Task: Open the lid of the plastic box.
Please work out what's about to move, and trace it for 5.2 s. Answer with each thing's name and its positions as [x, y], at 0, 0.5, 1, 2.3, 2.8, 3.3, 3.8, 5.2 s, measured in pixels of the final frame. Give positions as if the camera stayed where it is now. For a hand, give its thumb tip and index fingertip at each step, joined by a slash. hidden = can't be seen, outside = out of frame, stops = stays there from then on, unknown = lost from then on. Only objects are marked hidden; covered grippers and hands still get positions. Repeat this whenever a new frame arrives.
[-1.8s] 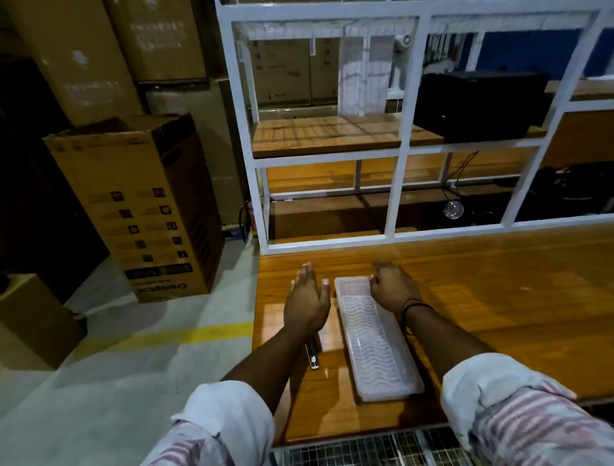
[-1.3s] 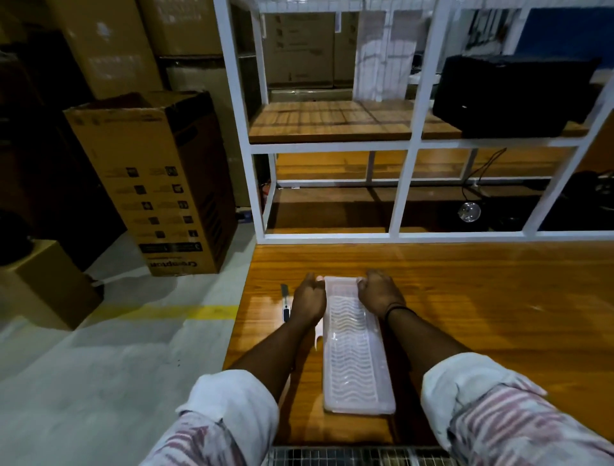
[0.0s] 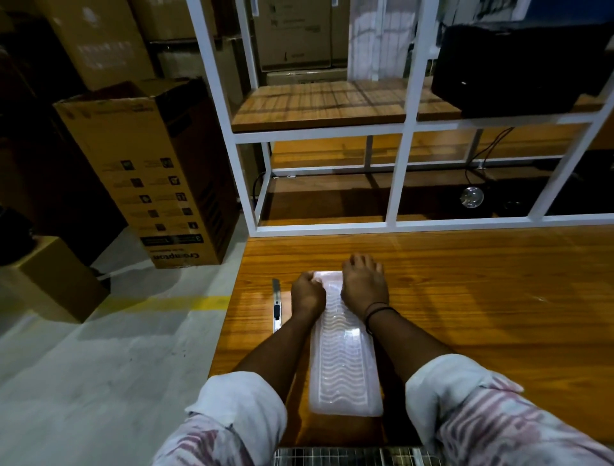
clear plastic box with wavy white insert: [342, 343] [345, 345] [344, 345] [335, 318] stops
translucent plastic lid: [342, 339] [346, 342] [346, 342] [339, 311] [336, 304] [339, 305] [337, 306] [389, 315]
left hand: [316, 282]/[320, 280] [318, 276]/[326, 284] [315, 284]/[328, 291] [314, 328]/[319, 306] [316, 321]/[321, 302] [314, 327]/[317, 303] [314, 335]/[316, 302] [318, 326]/[309, 304]
right hand: [349, 282]/[349, 271] [318, 276]/[317, 271] [321, 275]/[317, 267] [306, 378]/[319, 315] [304, 365]/[316, 296] [363, 368]/[347, 313] [309, 376]/[338, 311] [409, 342]/[411, 326]

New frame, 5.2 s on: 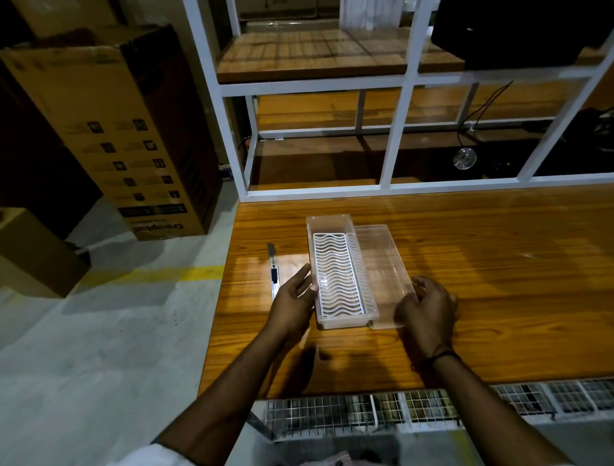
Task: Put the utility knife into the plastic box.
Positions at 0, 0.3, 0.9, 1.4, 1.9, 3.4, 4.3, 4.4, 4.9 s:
silver utility knife: [274, 275] [274, 275] [269, 285] [266, 285] [267, 285] [325, 248] [331, 253] stops
left hand: [319, 285]/[309, 266] [283, 289]/[279, 282] [272, 298]/[269, 310] [267, 298]/[266, 304] [274, 296]/[272, 304] [319, 253]/[330, 242] [327, 253]/[340, 245] stops
right hand: [407, 298]/[409, 283] [366, 271]/[360, 259] [275, 275]/[276, 259] [263, 281]/[269, 273] [260, 273]/[271, 274] [326, 243]/[319, 235] [330, 267]/[331, 234] [330, 268]/[330, 233] [328, 264]/[332, 244]

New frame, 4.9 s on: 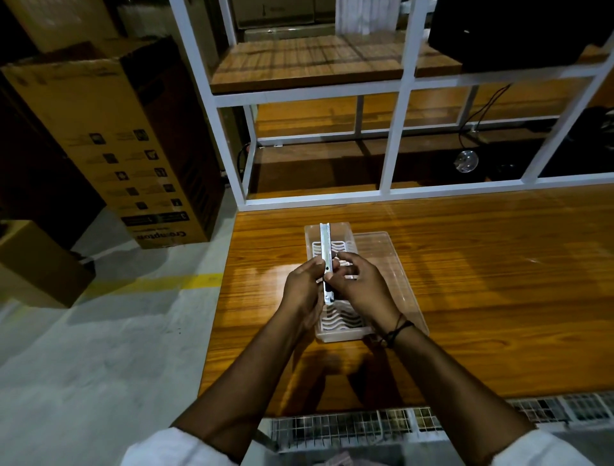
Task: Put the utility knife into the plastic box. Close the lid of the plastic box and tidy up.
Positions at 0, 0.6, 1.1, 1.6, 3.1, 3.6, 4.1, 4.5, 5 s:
translucent plastic lid: [389, 279] [389, 279] [389, 279] [389, 279] [378, 269] [344, 270] [341, 280] stops
silver utility knife: [327, 263] [335, 274] [332, 275] [331, 271] [332, 286] stops
left hand: [324, 265]/[335, 258] [317, 276]/[307, 264] [319, 277]/[310, 269] [317, 277]/[305, 266] [318, 280]/[311, 279] [311, 289]/[315, 281] [309, 286]/[309, 274] [308, 282]/[309, 270] [311, 287]/[307, 287]
right hand: [326, 276]/[329, 256] [336, 284]/[337, 275] [337, 272]/[336, 263] [332, 275]/[333, 269] [364, 253]/[367, 252] [309, 285]/[325, 271] [346, 278]/[362, 258] [340, 275]/[358, 257] [349, 280]/[362, 263]

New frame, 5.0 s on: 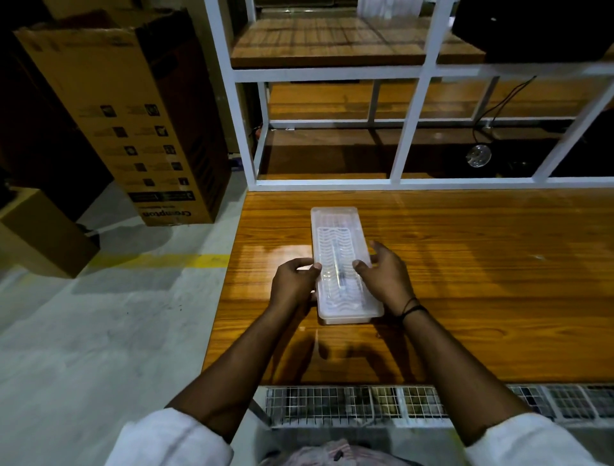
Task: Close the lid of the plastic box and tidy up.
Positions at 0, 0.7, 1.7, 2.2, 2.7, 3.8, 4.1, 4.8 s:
left hand: [319, 266]/[314, 266] [322, 314]/[317, 312] [318, 253]/[321, 252] [317, 231]/[318, 236] [315, 207]/[313, 215] [313, 222]/[315, 233] [316, 241]/[318, 244] [316, 242]/[320, 247]
right hand: [356, 261]/[369, 246] [372, 296]/[376, 307] [360, 248]/[362, 256] [359, 226]/[362, 231] [350, 202]/[354, 206] [349, 224]/[351, 231] [359, 244]/[356, 245] [357, 244]/[357, 246]

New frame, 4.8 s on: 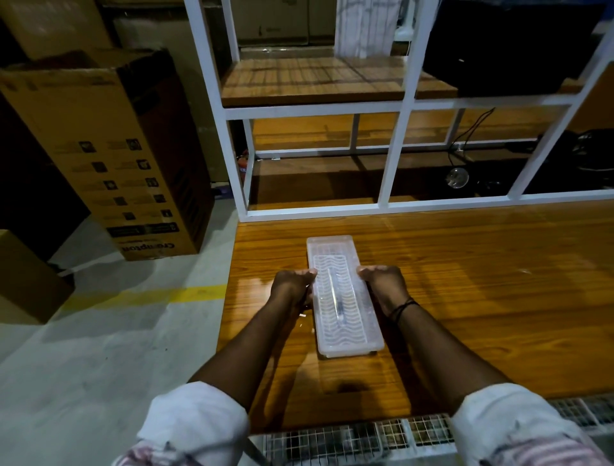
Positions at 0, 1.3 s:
left hand: [315, 271]/[319, 276] [328, 275]/[322, 251]
right hand: [355, 271]/[356, 273] [344, 275]/[341, 252]

